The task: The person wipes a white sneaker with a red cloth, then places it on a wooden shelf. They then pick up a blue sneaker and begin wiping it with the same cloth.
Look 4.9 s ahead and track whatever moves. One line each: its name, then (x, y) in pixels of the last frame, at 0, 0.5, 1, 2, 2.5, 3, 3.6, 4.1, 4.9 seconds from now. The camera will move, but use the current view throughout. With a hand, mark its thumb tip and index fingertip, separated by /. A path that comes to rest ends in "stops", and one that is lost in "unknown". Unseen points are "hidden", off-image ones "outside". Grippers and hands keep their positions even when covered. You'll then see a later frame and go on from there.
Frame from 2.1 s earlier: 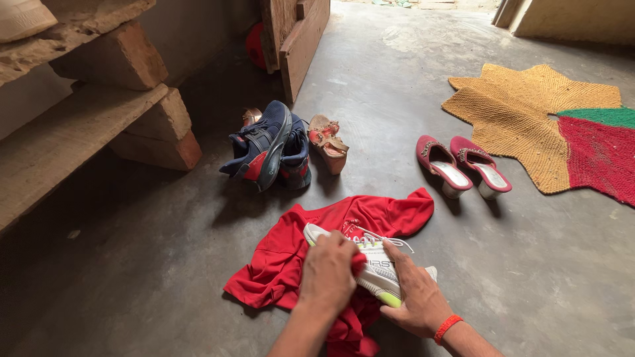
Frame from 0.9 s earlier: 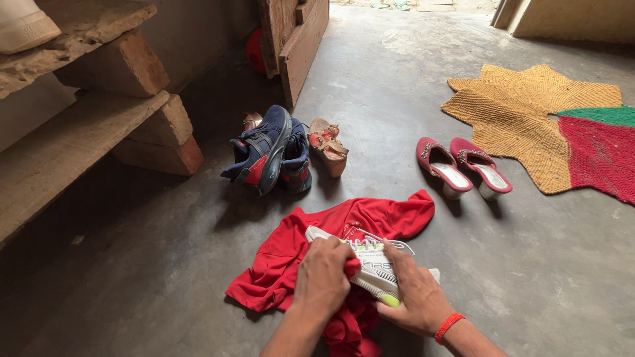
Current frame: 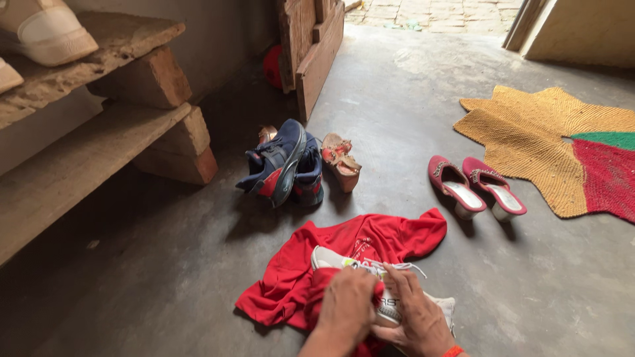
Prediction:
white sneaker with lime-green accents: (385, 293) (382, 294) (385, 295) (379, 284) (381, 304) (377, 310) (379, 315) (394, 316) (390, 310)
left hand: (365, 295)/(370, 287) (319, 266)/(319, 257) (333, 269)/(309, 249) (374, 311)/(378, 284) (338, 285)/(347, 260) (331, 279)/(333, 261) (326, 294)/(326, 280) (326, 296)/(326, 277) (327, 283)/(330, 262)
right hand: (370, 326)/(385, 259) (370, 320)/(390, 260) (377, 313)/(400, 261) (389, 310)/(387, 285) (370, 332)/(387, 285) (369, 345)/(377, 299) (378, 336)/(369, 299) (412, 288)/(434, 320) (409, 283)/(394, 293)

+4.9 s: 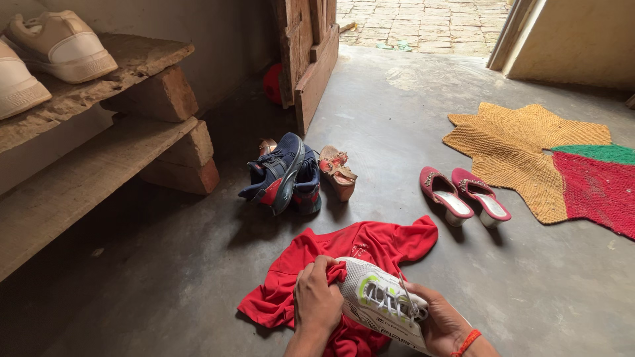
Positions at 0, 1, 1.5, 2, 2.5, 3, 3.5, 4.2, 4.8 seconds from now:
white sneaker with lime-green accents: (387, 308) (410, 293) (411, 297) (411, 303) (408, 301) (416, 294) (412, 288) (413, 295) (414, 301)
red T-shirt cloth: (335, 265) (328, 262) (327, 261) (331, 267) (332, 264) (339, 280) (333, 291) (327, 287) (324, 266)
left hand: (328, 283)/(330, 263) (338, 279)/(349, 262) (354, 283)/(360, 266) (357, 291)/(367, 275) (345, 293)/(353, 277) (342, 258)/(342, 243) (417, 325)/(422, 299) (385, 312)/(396, 282) (349, 286)/(349, 264)
right hand: (404, 283)/(390, 293) (392, 297)/(383, 287) (382, 311)/(373, 305) (377, 328)/(374, 326) (377, 326)/(373, 320) (386, 315)/(379, 303) (387, 329)/(381, 316) (392, 325)/(385, 310) (403, 336)/(390, 323)

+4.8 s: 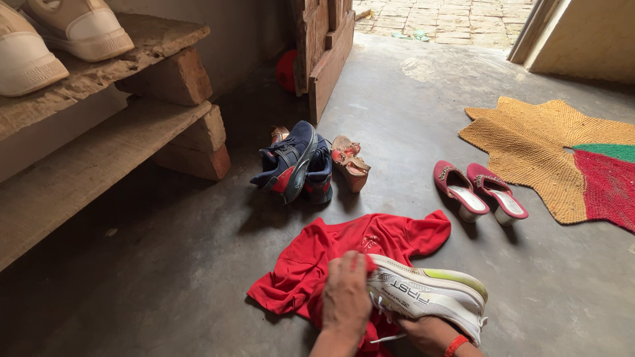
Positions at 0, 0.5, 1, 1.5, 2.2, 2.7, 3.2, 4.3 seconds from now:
white sneaker with lime-green accents: (422, 297) (422, 295) (419, 293) (428, 289) (424, 298) (423, 288) (415, 278) (449, 233)
red T-shirt cloth: (335, 258) (334, 260) (336, 265) (335, 256) (339, 258) (339, 259) (341, 264) (341, 277)
left hand: (360, 279)/(361, 256) (354, 274)/(358, 258) (336, 275)/(335, 264) (354, 262)/(359, 249) (381, 275)/(381, 266) (373, 273)/(363, 263) (370, 271)/(364, 269) (349, 314)/(341, 307)
right hand: (409, 331)/(397, 317) (414, 333)/(402, 322) (402, 319)/(396, 314) (402, 314)/(396, 295) (399, 329)/(399, 319) (402, 318)/(396, 302) (434, 272)/(428, 272) (467, 210)/(465, 195)

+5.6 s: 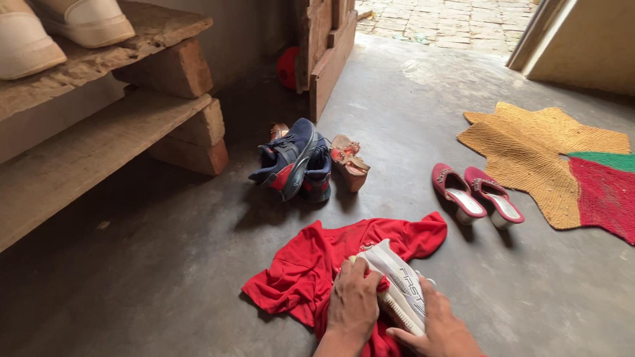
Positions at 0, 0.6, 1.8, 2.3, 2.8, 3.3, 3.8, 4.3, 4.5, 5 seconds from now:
white sneaker with lime-green accents: (399, 288) (397, 289) (397, 287) (393, 289) (398, 288) (391, 291) (395, 292) (387, 279) (396, 294) (380, 272)
left hand: (373, 286)/(376, 282) (383, 294)/(382, 290) (391, 298)/(391, 290) (358, 269)/(353, 261) (389, 299)/(393, 289) (345, 267)/(351, 262) (362, 275)/(370, 272) (407, 296)/(414, 286) (388, 284)/(391, 279) (412, 296)/(413, 284)
right hand: (394, 333)/(425, 274) (406, 339)/(415, 273) (408, 338)/(409, 272) (406, 340)/(406, 274) (402, 336)/(397, 273) (399, 340)/(391, 280) (401, 339)/(392, 278) (404, 339)/(414, 279) (404, 344)/(414, 277) (406, 339)/(415, 278)

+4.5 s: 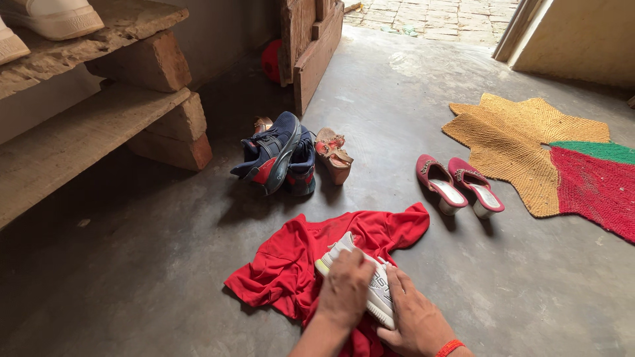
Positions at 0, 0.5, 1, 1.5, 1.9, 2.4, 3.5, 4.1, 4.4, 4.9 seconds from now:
white sneaker with lime-green accents: (375, 283) (360, 261) (374, 285) (369, 279) (374, 281) (374, 286) (369, 280) (365, 286) stops
red T-shirt cloth: (314, 266) (315, 269) (311, 265) (319, 270) (314, 257) (315, 256) (306, 266) (308, 262) (302, 256) (304, 255)
left hand: (365, 272)/(368, 268) (388, 284)/(389, 272) (359, 261)/(360, 250) (326, 247)/(322, 241) (326, 264)/(325, 255) (319, 282)/(328, 276) (361, 300)/(360, 299) (299, 280)/(306, 273) (319, 267)/(325, 259) (332, 263)/(335, 259)
right hand: (382, 331)/(392, 265) (384, 326)/(393, 267) (381, 334)/(390, 265) (389, 324)/(384, 257) (373, 314)/(380, 247) (375, 317)/(379, 255) (370, 315)/(375, 256) (368, 318)/(373, 257) (367, 316)/(377, 256) (369, 323)/(364, 254)

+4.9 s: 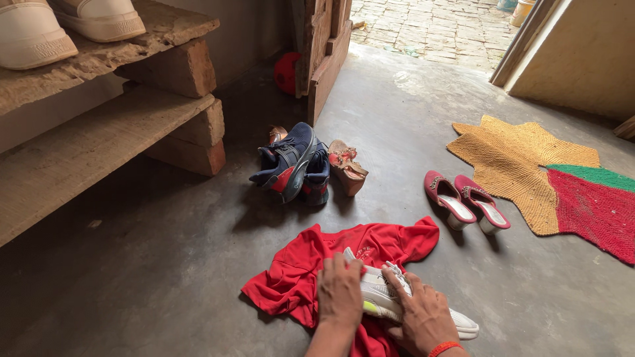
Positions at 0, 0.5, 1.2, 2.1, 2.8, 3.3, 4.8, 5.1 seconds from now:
left hand: (356, 273)/(358, 269) (374, 281)/(377, 276) (375, 281)/(375, 273) (351, 267)/(350, 258) (348, 286)/(353, 284) (348, 281)/(353, 277) (371, 286)/(368, 286) (369, 291)/(366, 286)
right hand: (390, 333)/(386, 265) (392, 334)/(392, 268) (391, 330)/(391, 265) (390, 327)/(392, 263) (389, 322)/(394, 263) stops

